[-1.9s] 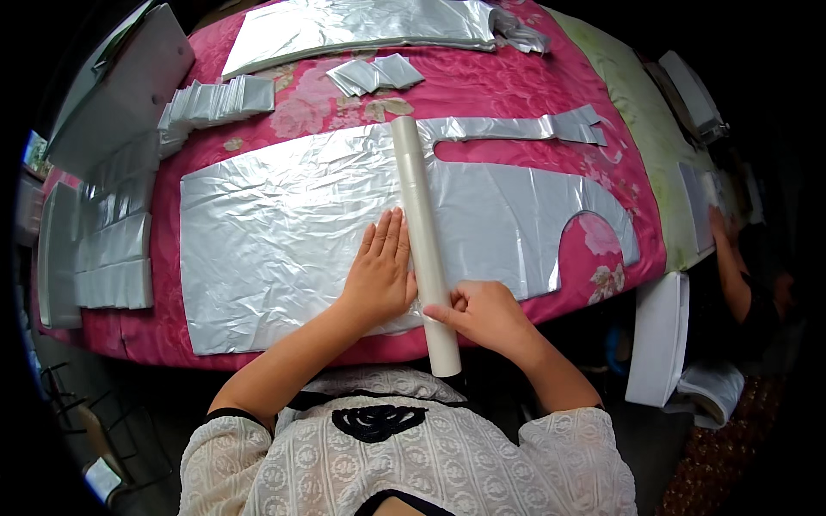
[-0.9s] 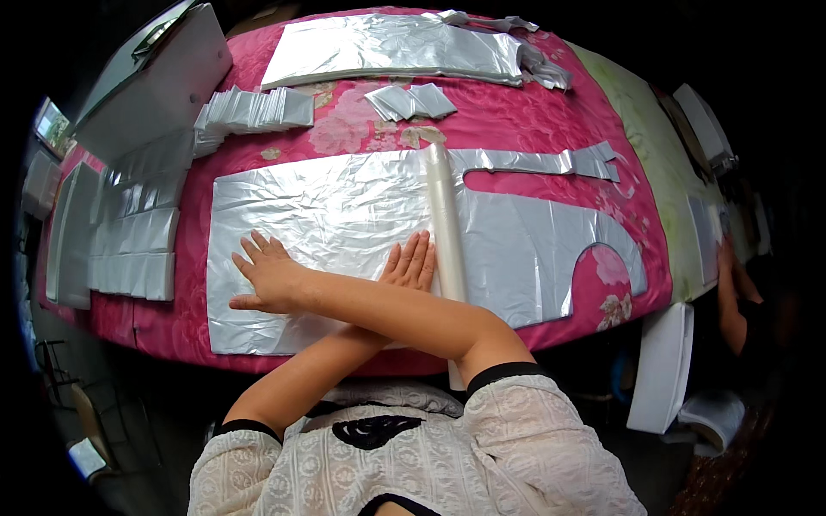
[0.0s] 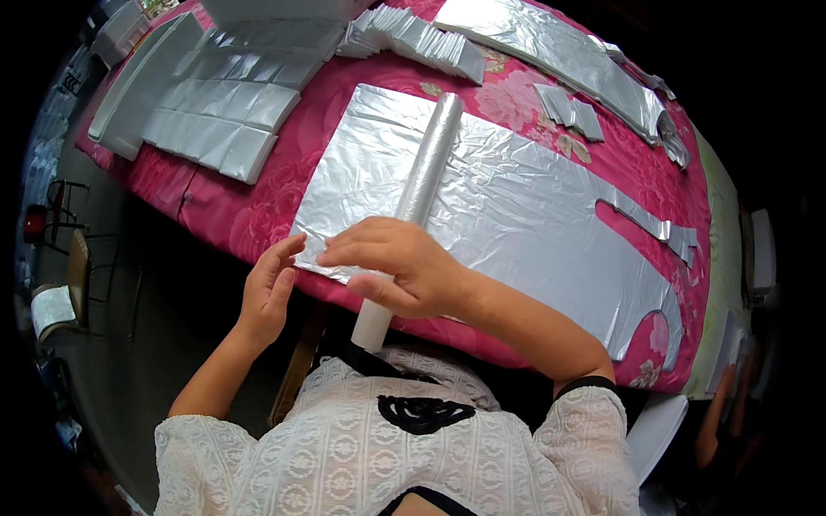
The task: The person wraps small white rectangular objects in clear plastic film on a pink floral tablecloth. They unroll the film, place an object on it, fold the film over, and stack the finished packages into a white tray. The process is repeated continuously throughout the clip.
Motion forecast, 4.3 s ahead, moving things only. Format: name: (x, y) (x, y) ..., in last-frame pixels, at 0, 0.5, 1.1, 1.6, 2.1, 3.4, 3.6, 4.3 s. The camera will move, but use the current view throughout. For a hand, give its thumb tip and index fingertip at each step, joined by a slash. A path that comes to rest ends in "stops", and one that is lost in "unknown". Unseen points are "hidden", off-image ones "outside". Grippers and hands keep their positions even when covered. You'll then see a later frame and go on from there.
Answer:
white plastic tube: (409, 217) (322, 189) (409, 195) (420, 240) (398, 277) (494, 255) (494, 255) (580, 223)
thin translucent plastic sheet: (394, 193) (328, 176) (423, 168) (442, 216) (429, 251) (501, 222) (503, 224) (494, 237)
left hand: (291, 270)/(299, 237) (314, 305)/(280, 255) (382, 327)/(376, 269) (376, 305)/(377, 305) (357, 344)/(357, 332) (450, 345)/(481, 297) (447, 356)/(480, 305) (450, 346)/(488, 297)
right hand: (351, 289)/(327, 263) (304, 188)/(324, 134) (390, 170)/(405, 157) (455, 167)/(458, 160) (486, 177)/(485, 186) (537, 145)/(536, 149) (547, 139)/(551, 139) (582, 241)/(591, 211)

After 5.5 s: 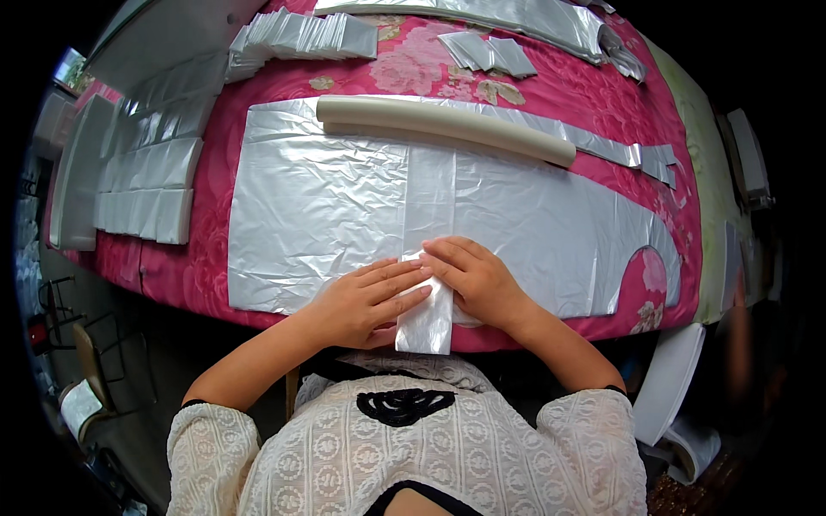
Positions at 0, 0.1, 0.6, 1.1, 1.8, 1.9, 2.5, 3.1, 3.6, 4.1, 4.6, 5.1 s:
thin translucent plastic sheet: (427, 239) (428, 238) (436, 202) (432, 200) (431, 226) (426, 253) (419, 222) (427, 222) (364, 257) (384, 209) hidden hidden
small bunch of folded plastic packets: (488, 53) (488, 53) (488, 53) (488, 53) (488, 53) (488, 53) (488, 53) (488, 53) (488, 53) (488, 53) (479, 58) (474, 33)
left hand: (395, 323)/(431, 288) (393, 297)/(427, 260) (429, 268)/(421, 203) (428, 267)/(427, 210) (413, 283)/(432, 259) (402, 300)/(423, 271) (406, 244)/(375, 193) (454, 270)/(417, 191) (323, 347)/(335, 343) (327, 267)/(328, 236) (462, 55)/(456, 62) (473, 40)/(462, 37)
right hand: (448, 282)/(426, 259) (450, 276)/(432, 257) (448, 219)/(451, 232) (447, 237)/(440, 196) (456, 253)/(442, 247) (452, 276)/(438, 270) (439, 229)/(451, 242) (456, 242)/(473, 219) (320, 290)/(329, 232) (399, 206)/(400, 196) (500, 64)/(522, 67) (468, 46)/(482, 34)

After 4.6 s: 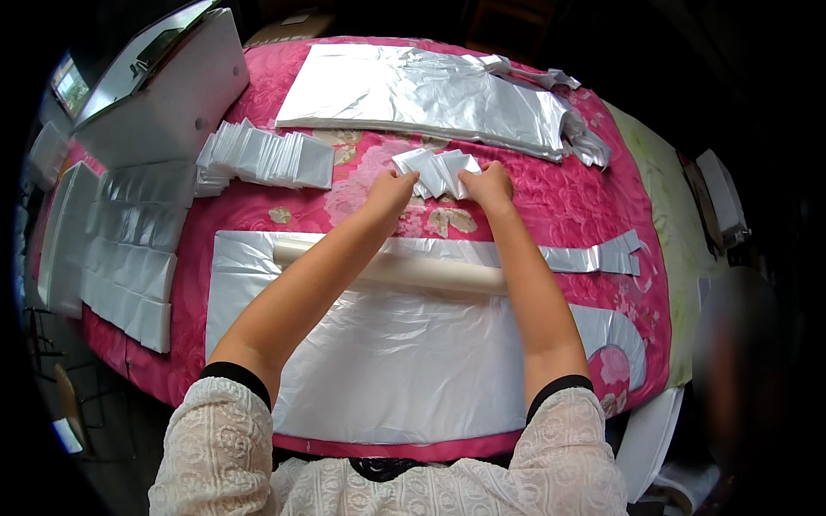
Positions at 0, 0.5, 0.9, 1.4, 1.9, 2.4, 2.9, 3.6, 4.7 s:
small bunch of folded plastic packets: (438, 173) (429, 154) (385, 338) (375, 347) (374, 338) (219, 335) (87, 246) (103, 221) hidden
left hand: (419, 172)/(415, 177) (428, 161)/(419, 154) (405, 364)/(351, 284) (382, 346)/(360, 302) (368, 357)/(353, 323) (229, 340)/(222, 323) (85, 252)/(88, 257) (107, 220)/(109, 228) (254, 246)/(252, 208)
right hand: (460, 173)/(483, 172) (423, 168)/(440, 147) (385, 360)/(401, 295) (399, 351)/(377, 327) (395, 343)/(389, 318) (314, 360)/(305, 330) (298, 380)/(289, 355) (304, 370)/(297, 351) (332, 170)/(325, 132)

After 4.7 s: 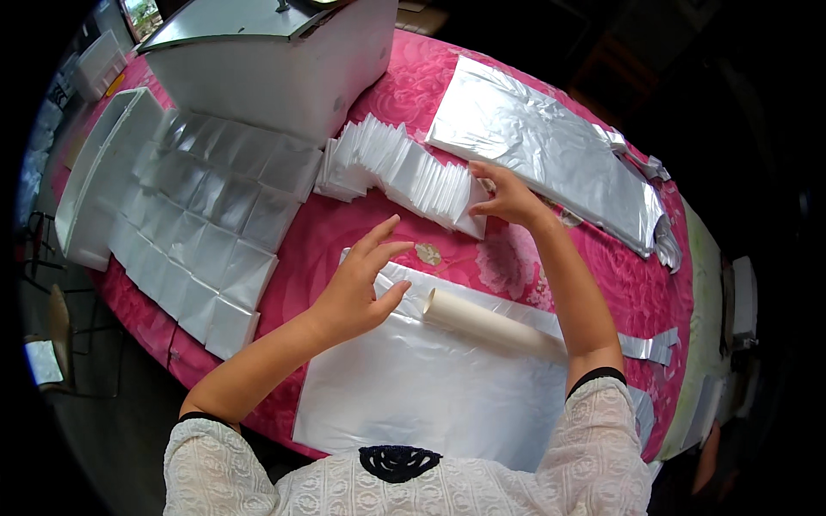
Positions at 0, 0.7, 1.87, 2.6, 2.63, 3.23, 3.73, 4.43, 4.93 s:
small stack of folded plastic packets: (470, 203) (463, 197) (415, 366) (159, 200) (157, 196) (161, 185) (153, 188) hidden hidden
left hand: (402, 287)/(412, 246) (386, 290)/(393, 250) (406, 382)/(402, 342) (148, 216)/(148, 213) (148, 210)/(149, 209) (168, 173)/(171, 180) (142, 173)/(153, 182) (129, 182)/(130, 183) (112, 283)/(116, 281)
right hand: (472, 212)/(470, 166) (473, 212)/(467, 165) (419, 374)/(416, 345) (406, 407)/(397, 375) (404, 408)/(395, 377) (399, 409)/(391, 383) stops

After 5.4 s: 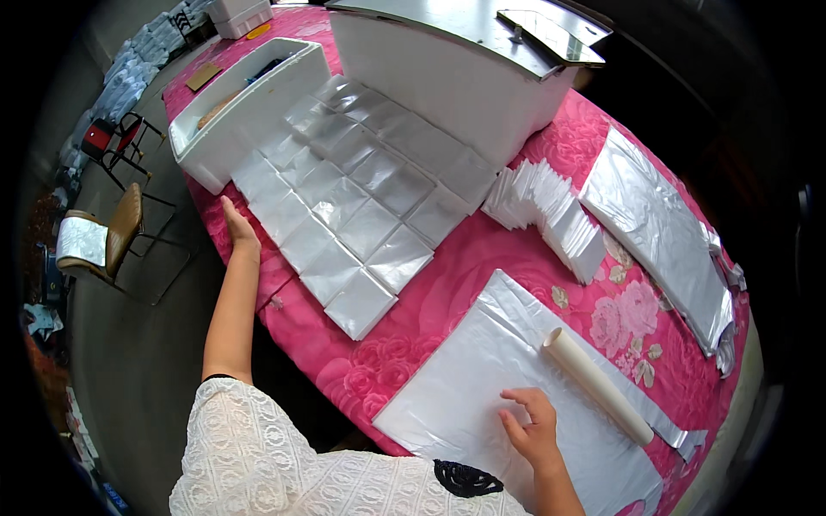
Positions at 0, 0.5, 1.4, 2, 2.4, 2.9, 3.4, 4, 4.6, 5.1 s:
white plastic tube: (599, 386) (605, 408) (585, 469) (592, 485) (579, 464) (577, 466) (577, 468) (577, 468) (582, 469) (518, 442)
thin translucent plastic sheet: (558, 413) (558, 413) (583, 432) (553, 443) (512, 395) (536, 417) (532, 410) (528, 421) (541, 430) (518, 426)
left hand: (222, 195)/(229, 196) (436, 343)/(447, 308) (560, 502)/(588, 475) (537, 460)/(531, 457) (461, 375)/(465, 373) (561, 473)/(589, 449) (555, 474)/(584, 444) (558, 476)/(584, 446) (495, 477)/(527, 462) (417, 451)/(435, 430)
right hand: (503, 414)/(509, 391) (587, 427)/(616, 408) (650, 497)/(654, 495) outside outside outside (656, 398)/(645, 392) (589, 402)/(602, 357) (585, 492)/(602, 471) (454, 509)/(445, 486)

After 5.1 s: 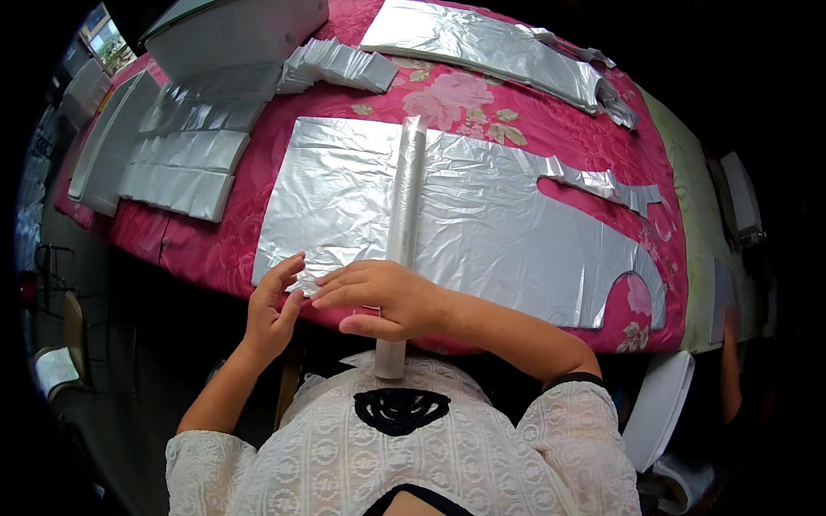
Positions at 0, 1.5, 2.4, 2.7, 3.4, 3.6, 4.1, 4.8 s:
white plastic tube: (400, 245) (361, 196) (369, 283) (362, 291) (359, 331) (400, 268) (425, 246) (460, 143)
thin translucent plastic sheet: (377, 219) (372, 154) (396, 249) (387, 256) (471, 217) (438, 225) (442, 216) (430, 228)
left hand: (299, 294)/(300, 261) (344, 334)/(350, 304) (342, 338)/(350, 341) (334, 351)/(347, 348) (296, 366)/(309, 343) (352, 287)/(361, 255) (422, 347)/(437, 287) (419, 351)/(438, 303)
right hand: (348, 328)/(323, 303) (339, 160)/(351, 141) (452, 159)/(455, 155) (432, 192)/(433, 197) (530, 151)/(528, 155) (483, 149)/(482, 152) (479, 151)/(481, 142) (469, 158)/(469, 131)

